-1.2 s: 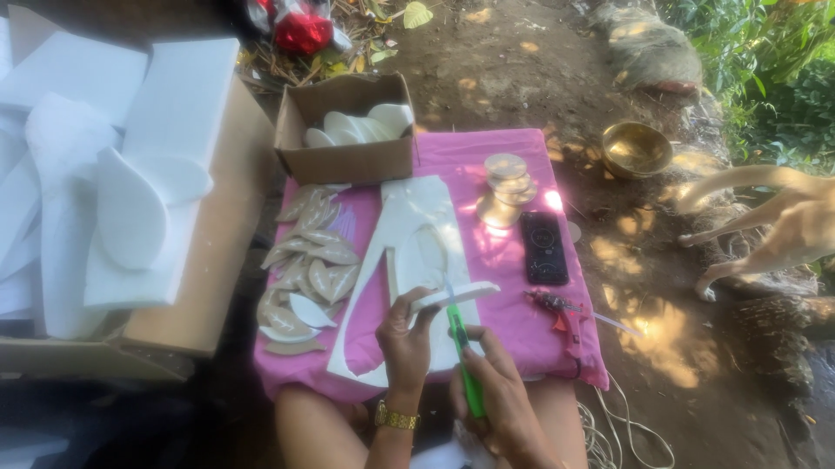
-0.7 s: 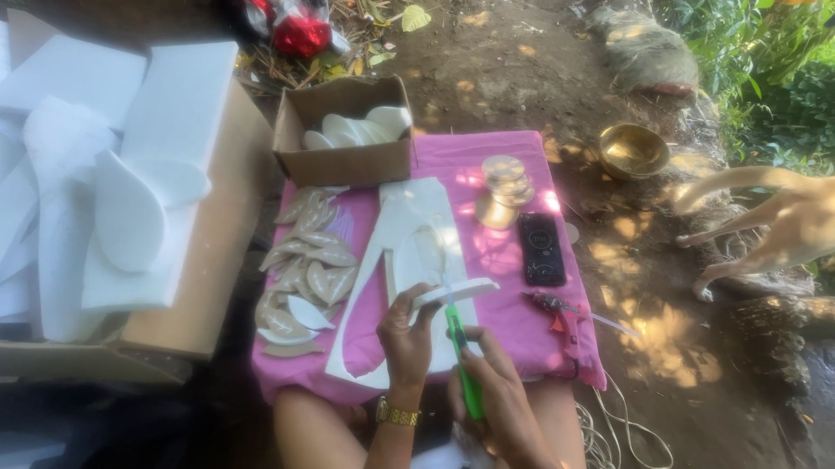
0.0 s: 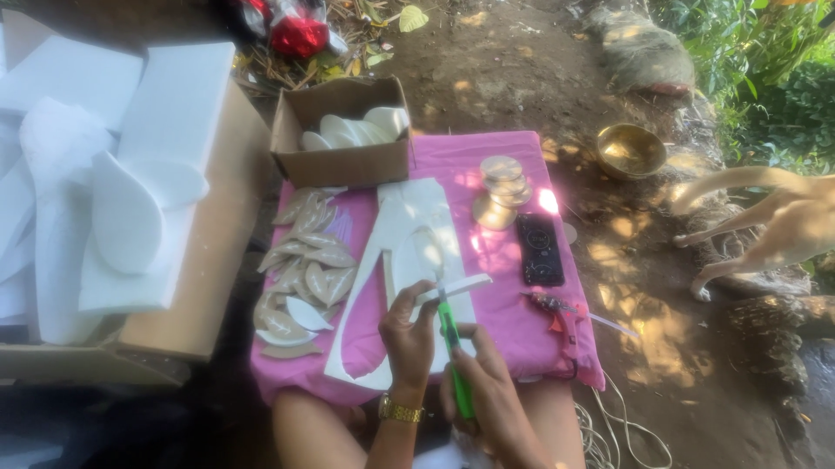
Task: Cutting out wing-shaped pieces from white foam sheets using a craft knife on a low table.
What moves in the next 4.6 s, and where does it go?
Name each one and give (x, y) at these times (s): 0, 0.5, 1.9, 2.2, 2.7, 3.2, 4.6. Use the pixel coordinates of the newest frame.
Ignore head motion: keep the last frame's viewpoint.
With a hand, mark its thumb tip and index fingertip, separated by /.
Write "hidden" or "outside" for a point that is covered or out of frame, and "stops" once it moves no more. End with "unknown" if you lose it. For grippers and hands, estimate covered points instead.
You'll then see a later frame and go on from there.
green craft knife: (453, 349) (451, 349) (509, 308) (503, 327) (518, 320) (517, 332) (522, 329)
white foam wing piece: (449, 289) (444, 290) (462, 347) (467, 361) (476, 354) (473, 358) (104, 207)
left hand: (438, 296)/(434, 285) (440, 291)/(436, 282) (431, 296)/(409, 256) (418, 288)/(420, 283) (396, 290)/(398, 277) (420, 282)/(418, 290) (94, 223)/(56, 213)
right hand: (452, 346)/(441, 344) (448, 345)/(440, 340) (508, 330)/(503, 327) (484, 358)/(478, 351) (499, 346)/(493, 336) (493, 354)/(492, 346) (501, 346)/(504, 361)

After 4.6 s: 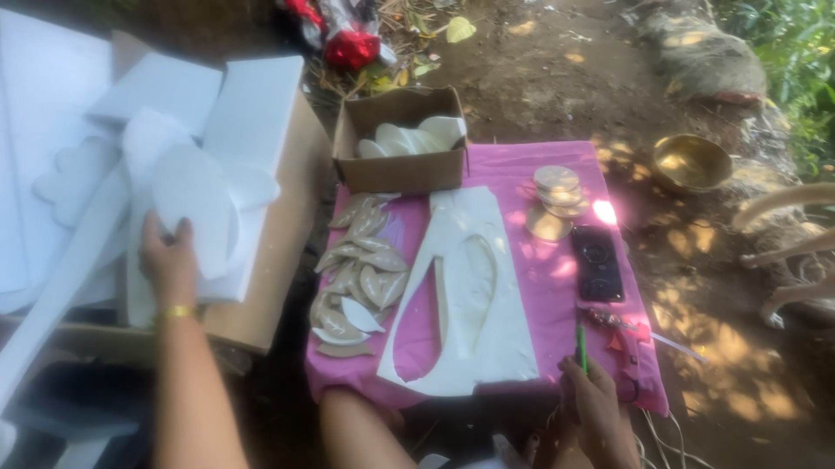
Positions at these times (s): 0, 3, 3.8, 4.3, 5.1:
green craft knife: (581, 347) (547, 307) (561, 314) stops
white foam wing piece: (193, 208) (211, 210) stops
round cardboard disc: (565, 199) (565, 199) (565, 199) (559, 195) (475, 292)
left hand: (185, 223)/(153, 212) (410, 396)/(394, 373) (475, 376)/(442, 333) (479, 375)/(441, 335) (476, 368)/(440, 329)
right hand: (562, 363)/(565, 378) (545, 322)/(547, 320) (554, 220)/(588, 196) (543, 210)/(586, 183) (464, 328)/(502, 277)

